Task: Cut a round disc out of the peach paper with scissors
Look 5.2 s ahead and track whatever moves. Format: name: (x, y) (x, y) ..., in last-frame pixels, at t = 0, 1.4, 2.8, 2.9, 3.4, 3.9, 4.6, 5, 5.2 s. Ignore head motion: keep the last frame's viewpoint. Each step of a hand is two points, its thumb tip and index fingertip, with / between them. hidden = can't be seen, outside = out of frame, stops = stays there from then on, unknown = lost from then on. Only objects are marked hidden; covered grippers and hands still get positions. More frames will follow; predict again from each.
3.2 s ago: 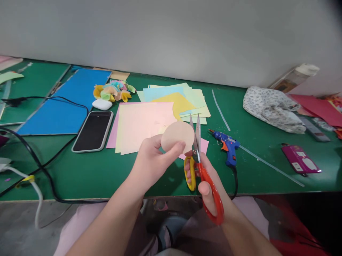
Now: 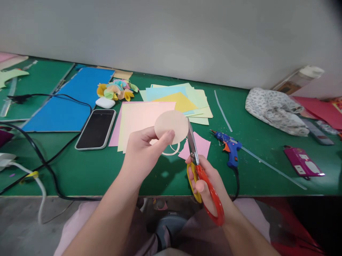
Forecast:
peach paper disc: (172, 127) (176, 134) (172, 128) (172, 128) (171, 126) (169, 125) (174, 131) stops
left hand: (173, 134)/(169, 144) (182, 140)/(174, 151) (176, 135)/(172, 146) (176, 134)/(171, 145) (174, 133)/(170, 145) (172, 131)/(168, 143) (179, 137)/(177, 148) stops
right hand: (200, 187)/(185, 165) (205, 191)/(183, 163) (202, 187)/(183, 165) (202, 188)/(183, 165) (200, 188)/(183, 166) (200, 188)/(182, 167) (206, 197)/(182, 162) (206, 194)/(181, 163) (204, 192)/(182, 164)

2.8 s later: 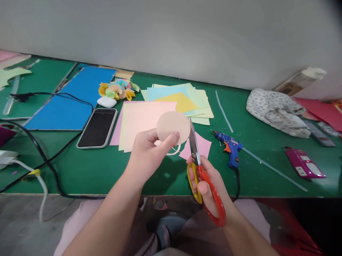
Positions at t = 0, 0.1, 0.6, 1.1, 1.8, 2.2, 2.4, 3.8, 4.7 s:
right hand: (203, 187)/(184, 165) (204, 188)/(184, 165) (202, 188)/(184, 166) (201, 188)/(183, 167) (207, 197)/(182, 162) (208, 194)/(182, 163) (206, 192)/(183, 164) (198, 192)/(182, 166) (203, 190)/(183, 165)

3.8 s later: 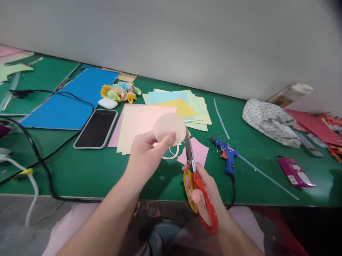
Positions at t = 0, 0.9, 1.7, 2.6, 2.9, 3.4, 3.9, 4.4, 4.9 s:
peach paper disc: (170, 129) (174, 134) (173, 133) (175, 135) (175, 135) (174, 134) (172, 133) (170, 130) (174, 135)
left hand: (176, 135)/(171, 146) (179, 138)/(173, 150) (177, 136)/(172, 149) (179, 138)/(172, 151) (177, 139)/(172, 152) (178, 138)/(172, 151) (176, 136)/(170, 149) (172, 133)/(164, 149) (176, 136)/(170, 151)
right hand: (196, 197)/(180, 171) (201, 194)/(181, 170) (204, 199)/(180, 169) (204, 200)/(181, 168) (203, 194)/(181, 169) (200, 193)/(181, 170) (197, 194)/(181, 171) (195, 195)/(180, 172) (204, 198)/(181, 169)

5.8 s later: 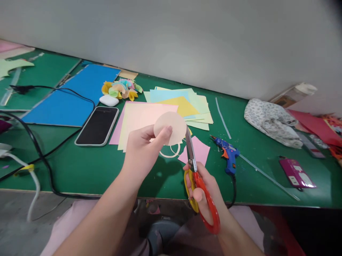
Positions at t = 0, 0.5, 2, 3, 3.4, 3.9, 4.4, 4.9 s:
peach paper disc: (170, 128) (176, 133) (167, 129) (176, 129) (189, 139) (191, 140) stops
scissors with red and yellow handles: (194, 171) (196, 170) (194, 172) (199, 165) (205, 165) (205, 167) (205, 168) (207, 169)
left hand: (169, 130)/(161, 146) (174, 134)/(168, 150) (167, 128)/(160, 145) (183, 134)/(173, 124) (196, 147)/(187, 135) (197, 148)/(188, 136) (199, 147)/(189, 136) (203, 148)/(191, 139)
right hand: (200, 195)/(181, 171) (205, 193)/(182, 168) (199, 196)/(181, 174) (216, 170)/(179, 158) (208, 184)/(188, 154) (208, 195)/(186, 157) (209, 197)/(185, 159) (211, 192)/(186, 162)

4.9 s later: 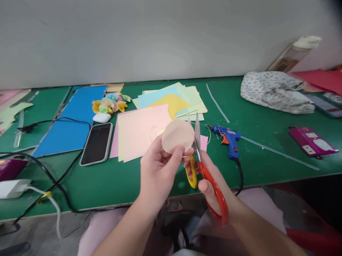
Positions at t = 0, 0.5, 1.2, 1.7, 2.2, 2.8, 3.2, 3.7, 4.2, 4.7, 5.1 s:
peach paper disc: (178, 137) (178, 137) (175, 134) (172, 133) (170, 132) (166, 131) (165, 130) (162, 129) (159, 129) (176, 133) (177, 134)
left hand: (188, 143)/(178, 135) (188, 142)/(178, 136) (183, 140)/(174, 133) (179, 139)/(169, 131) (174, 137)/(163, 129) (171, 135)/(159, 127) (169, 134)/(158, 125) (163, 132)/(153, 123) (161, 132)/(149, 122) (180, 138)/(169, 131) (183, 140)/(172, 133)
right hand: (199, 186)/(181, 158) (198, 184)/(181, 157) (200, 183)/(182, 160) (198, 184)/(186, 167) (196, 183)/(184, 163) (193, 182)/(184, 165) (193, 183)/(184, 166) (192, 184)/(183, 167) (193, 181)/(183, 167) (199, 185)/(182, 155) (199, 183)/(183, 156)

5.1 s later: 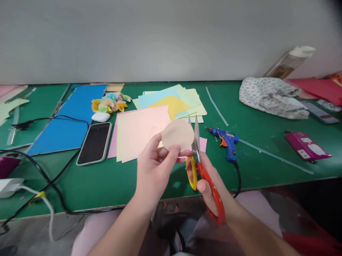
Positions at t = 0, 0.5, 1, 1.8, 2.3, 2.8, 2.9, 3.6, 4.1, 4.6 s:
peach paper disc: (178, 135) (177, 135) (174, 133) (170, 132) (167, 131) (165, 130) (163, 130) (168, 137) (170, 140) (170, 140)
left hand: (183, 141)/(173, 135) (182, 141)/(172, 134) (177, 140)/(166, 131) (171, 136)/(161, 126) (164, 135)/(156, 124) (162, 134)/(153, 122) (160, 132)/(151, 122) (176, 142)/(157, 118) (177, 146)/(161, 119) (178, 146)/(163, 120)
right hand: (200, 184)/(183, 158) (200, 183)/(183, 159) (199, 183)/(184, 162) (196, 183)/(184, 166) (194, 185)/(183, 167) (192, 185)/(183, 169) (192, 187)/(183, 169) (203, 197)/(180, 164) (200, 194)/(180, 163) (202, 194)/(182, 164)

